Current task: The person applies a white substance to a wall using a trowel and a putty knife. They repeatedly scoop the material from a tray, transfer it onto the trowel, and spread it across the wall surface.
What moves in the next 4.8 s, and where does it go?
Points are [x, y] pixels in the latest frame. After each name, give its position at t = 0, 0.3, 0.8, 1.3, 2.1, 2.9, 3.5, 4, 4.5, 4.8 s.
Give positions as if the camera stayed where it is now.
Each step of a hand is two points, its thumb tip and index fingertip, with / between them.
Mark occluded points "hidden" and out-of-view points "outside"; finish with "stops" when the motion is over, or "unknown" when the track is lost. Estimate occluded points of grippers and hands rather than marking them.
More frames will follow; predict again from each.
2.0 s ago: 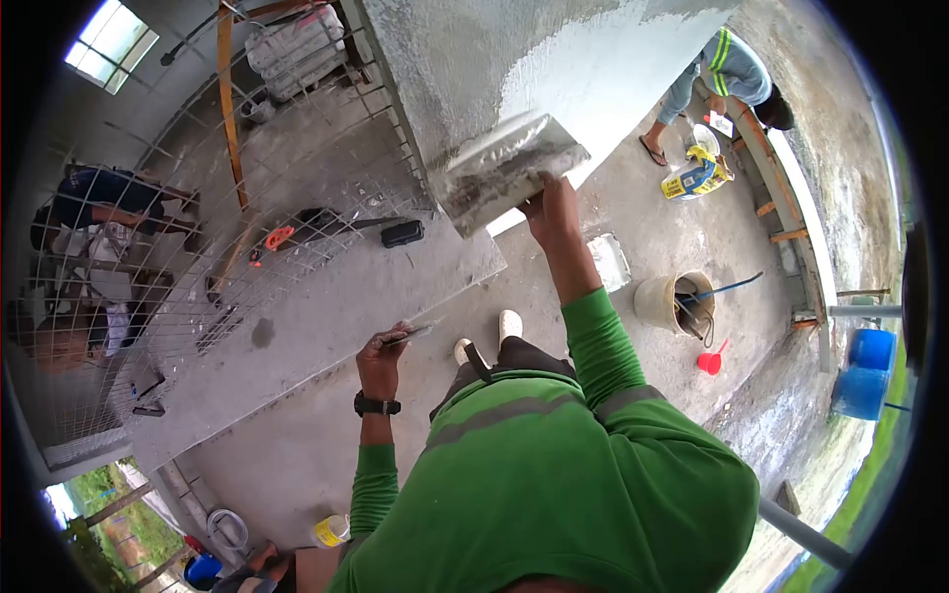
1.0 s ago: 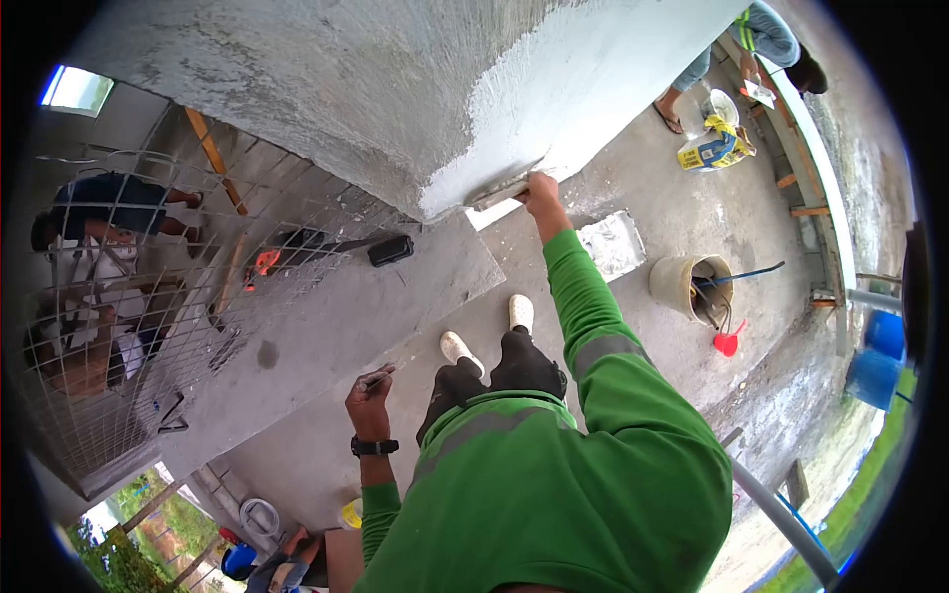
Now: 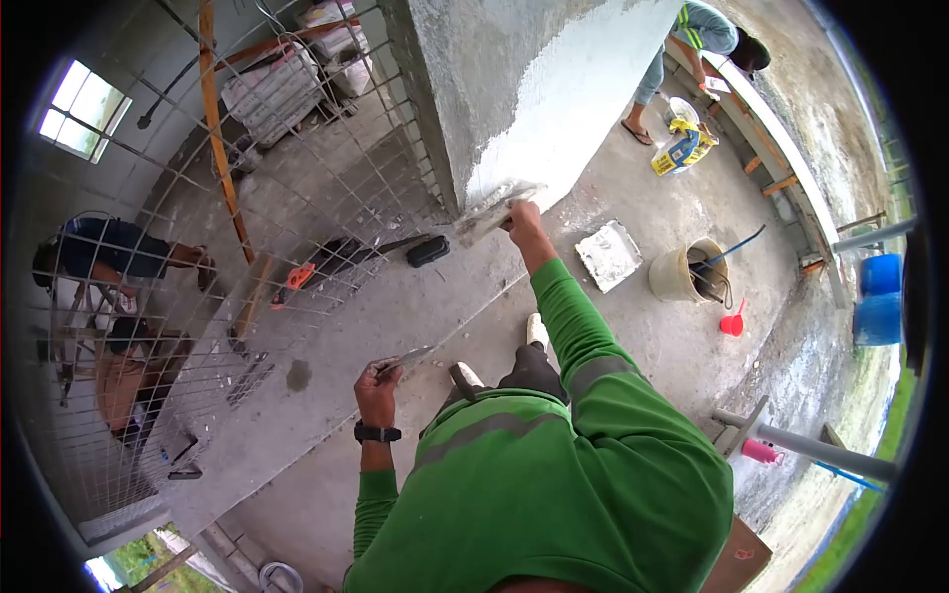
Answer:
large rectangular plastering trowel: [495, 213] [491, 162] [572, 139] [617, 194] [585, 238] [472, 154] [502, 225] [484, 158] [544, 225] [555, 239]
small metal putty knife: [403, 360] [415, 352] [438, 251] [587, 201] [516, 223] [343, 352] [361, 343] [376, 343] [437, 295] [424, 298]
left hand: [399, 369]/[394, 360] [408, 360]/[404, 353] [421, 264]/[417, 250] [574, 208]/[568, 192] [475, 258]/[494, 242] [336, 365]/[331, 354] [354, 358]/[347, 345] [369, 358]/[361, 346] [434, 288]/[431, 274] [422, 283]/[421, 275]
right hand: [510, 196]/[506, 198] [516, 137]/[510, 142] [590, 175]/[605, 140] [628, 230]/[633, 210] [621, 219]/[603, 208] [481, 128]/[477, 132] [529, 221]/[526, 214] [533, 144]/[519, 146] [578, 216]/[564, 211] [586, 230]/[573, 229]

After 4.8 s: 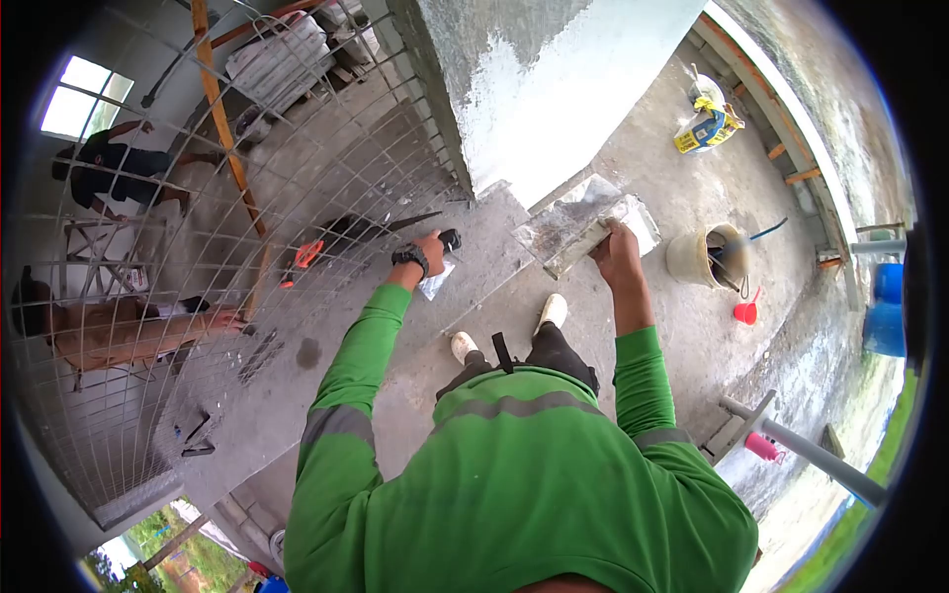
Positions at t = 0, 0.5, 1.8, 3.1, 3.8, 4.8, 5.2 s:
large rectangular plastering trowel: [575, 225] [545, 235] hidden [698, 54] [558, 175] [799, 132] [670, 244]
small metal putty knife: [436, 277] [449, 290] hidden [455, 315] [521, 359] [586, 308] [608, 283]
small black portable speaker: [448, 240] [440, 248] [326, 339] stops
left hand: [434, 262]/[434, 253] [450, 274]/[450, 265] unknown
right hand: [608, 218]/[594, 215] [573, 224]/[561, 224] unknown

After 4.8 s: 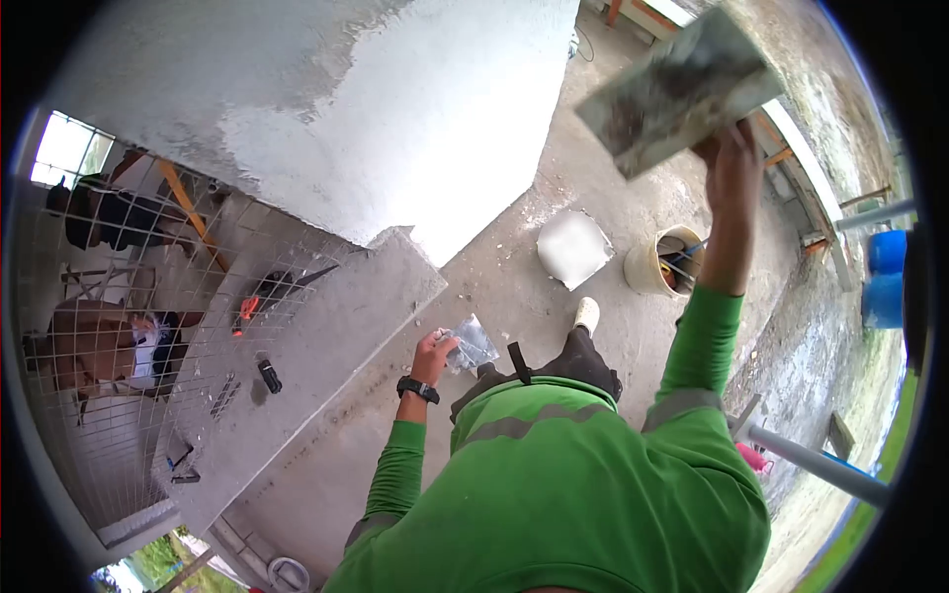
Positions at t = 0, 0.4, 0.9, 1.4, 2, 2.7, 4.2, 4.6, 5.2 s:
large rectangular plastering trowel: [678, 93] [614, 259] [600, 243] [598, 245] [621, 272] [367, 333] [423, 336] [418, 357] [417, 351]
small metal putty knife: [469, 344] [539, 309] [552, 260] [551, 264] [543, 319] [287, 384] [334, 388] stops
rectangular tray of white plaster: [574, 248] [574, 248] [570, 251] [569, 253] [566, 285] [323, 363] [326, 355] stops
left hand: [455, 337]/[455, 334] [527, 305]/[528, 306] [546, 258]/[545, 259] [544, 264]/[544, 265] [522, 325]/[515, 320] [278, 394]/[284, 392] [328, 394]/[332, 386] [334, 389]/[339, 376] [331, 384]/[329, 374]
right hand: [721, 118]/[714, 107] [624, 249]/[619, 249] [607, 232]/[603, 233] [604, 235]/[601, 237] [627, 254]/[615, 254] [379, 323]/[362, 316] [431, 325]/[429, 313] [425, 346]/[424, 335] [423, 341]/[423, 331]

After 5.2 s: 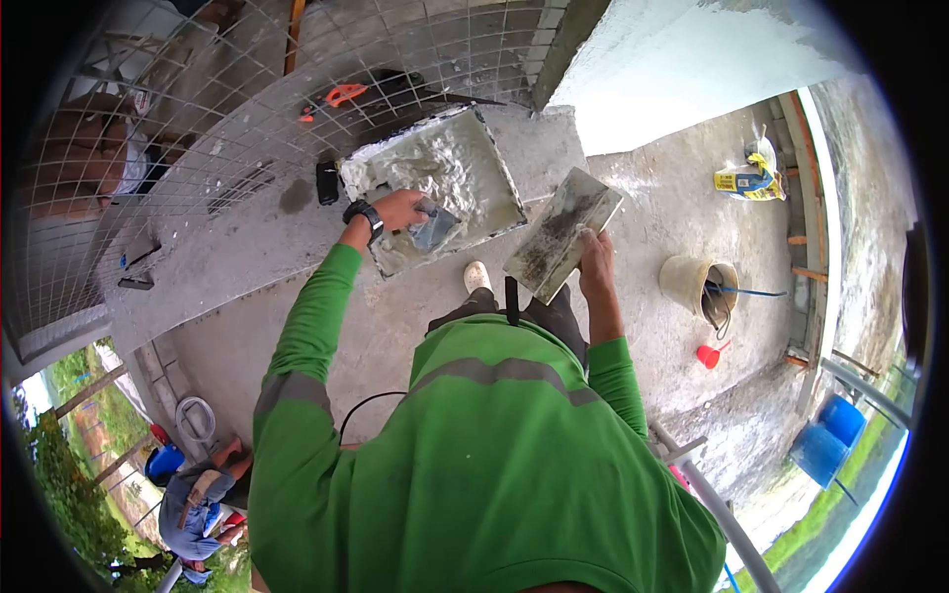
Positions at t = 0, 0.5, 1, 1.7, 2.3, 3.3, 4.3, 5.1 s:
large rectangular plastering trowel: [564, 234] [471, 227] [491, 212] [562, 140] [555, 121] [542, 128] [568, 130] [689, 97]
small metal putty knife: [432, 227] [440, 187] [452, 152] [428, 163] [435, 171] [429, 172] [432, 173] [434, 187]
left hand: [426, 221]/[423, 209] [417, 199]/[428, 186] [420, 172]/[439, 164] [421, 171]/[420, 158] [421, 180]/[422, 165] [418, 182]/[413, 168] [419, 185]/[414, 169] [421, 200]/[418, 181]
right hand: [582, 229]/[578, 219] [508, 214]/[486, 202] [526, 208]/[507, 190] [577, 142]/[576, 143] [559, 116]/[559, 120] [563, 128]/[559, 128] [584, 124]/[578, 126] [709, 107]/[706, 102]

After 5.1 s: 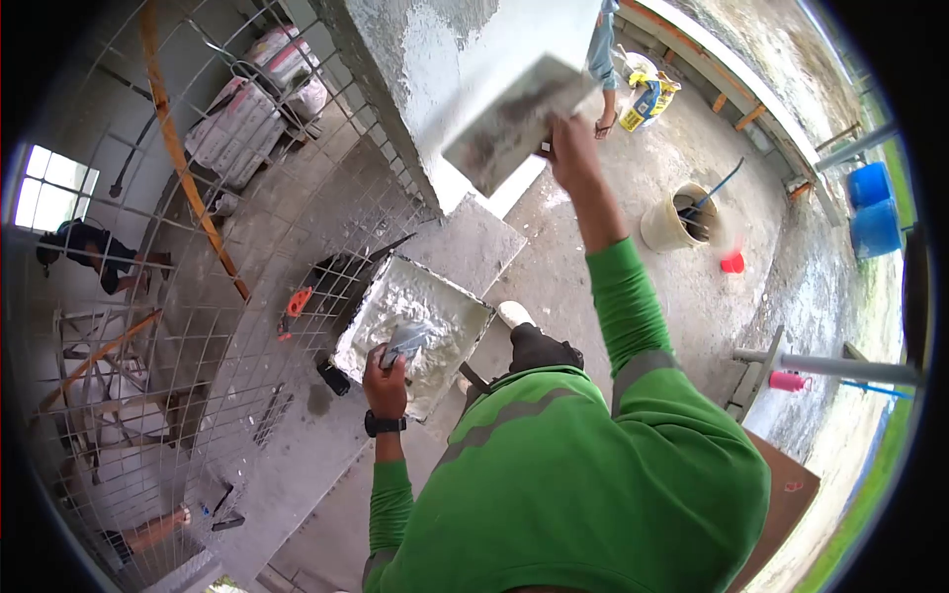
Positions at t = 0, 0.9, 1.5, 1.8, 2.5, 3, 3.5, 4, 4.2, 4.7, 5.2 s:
large rectangular plastering trowel: [519, 125] [547, 146] [561, 158] [617, 171] [647, 177] [637, 175] [639, 176] [639, 177] [639, 176] [638, 174] [620, 172]
small metal putty knife: [403, 342] [445, 328] [499, 233] [486, 170] [476, 172] [511, 187] [475, 169] [470, 170] [470, 172] [522, 177] [527, 237]
left hand: [401, 358]/[389, 346] [445, 346]/[429, 334] [498, 245]/[483, 238] [491, 189]/[480, 176] [484, 191]/[473, 174] [517, 205]/[513, 188] [487, 195]/[483, 171] [485, 196]/[479, 171] [485, 195]/[481, 172] [527, 189]/[518, 175] [529, 248]/[522, 250]
right hand: [538, 118]/[534, 113] outside [575, 156]/[569, 140] [629, 172]/[623, 158] [649, 172]/[647, 159] [639, 171]/[637, 158] stops

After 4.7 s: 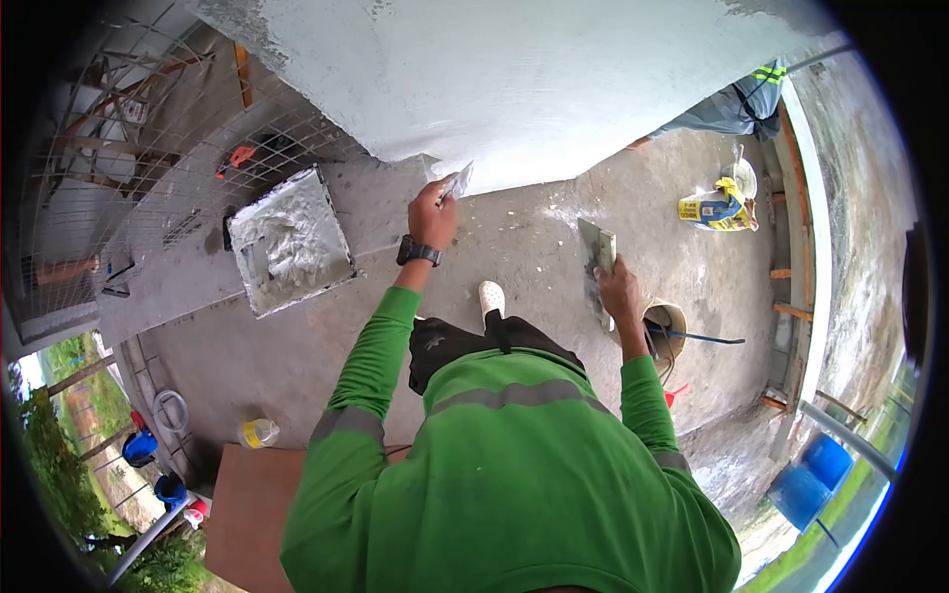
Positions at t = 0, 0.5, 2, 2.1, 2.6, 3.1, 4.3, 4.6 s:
large rectangular plastering trowel: [598, 270] [578, 253] [588, 278] [591, 280] [597, 284] [594, 277] [422, 242] [353, 242]
small metal putty knife: [457, 182] [433, 237] [405, 275] [404, 269] [409, 247] [404, 267] [245, 323] [237, 338]
left hand: [452, 196]/[454, 177] [425, 248]/[419, 245] [405, 283]/[397, 277] [406, 284]/[400, 274] [412, 258]/[414, 256] [395, 278]/[386, 268] [243, 314]/[248, 303] [234, 342]/[234, 333]
right hand: [601, 269]/[612, 260] [584, 259]/[595, 246] [589, 276]/[601, 260] [590, 277]/[601, 263] [599, 280]/[608, 269] [596, 275]/[606, 266] [423, 237]/[432, 219] [355, 245]/[364, 226]

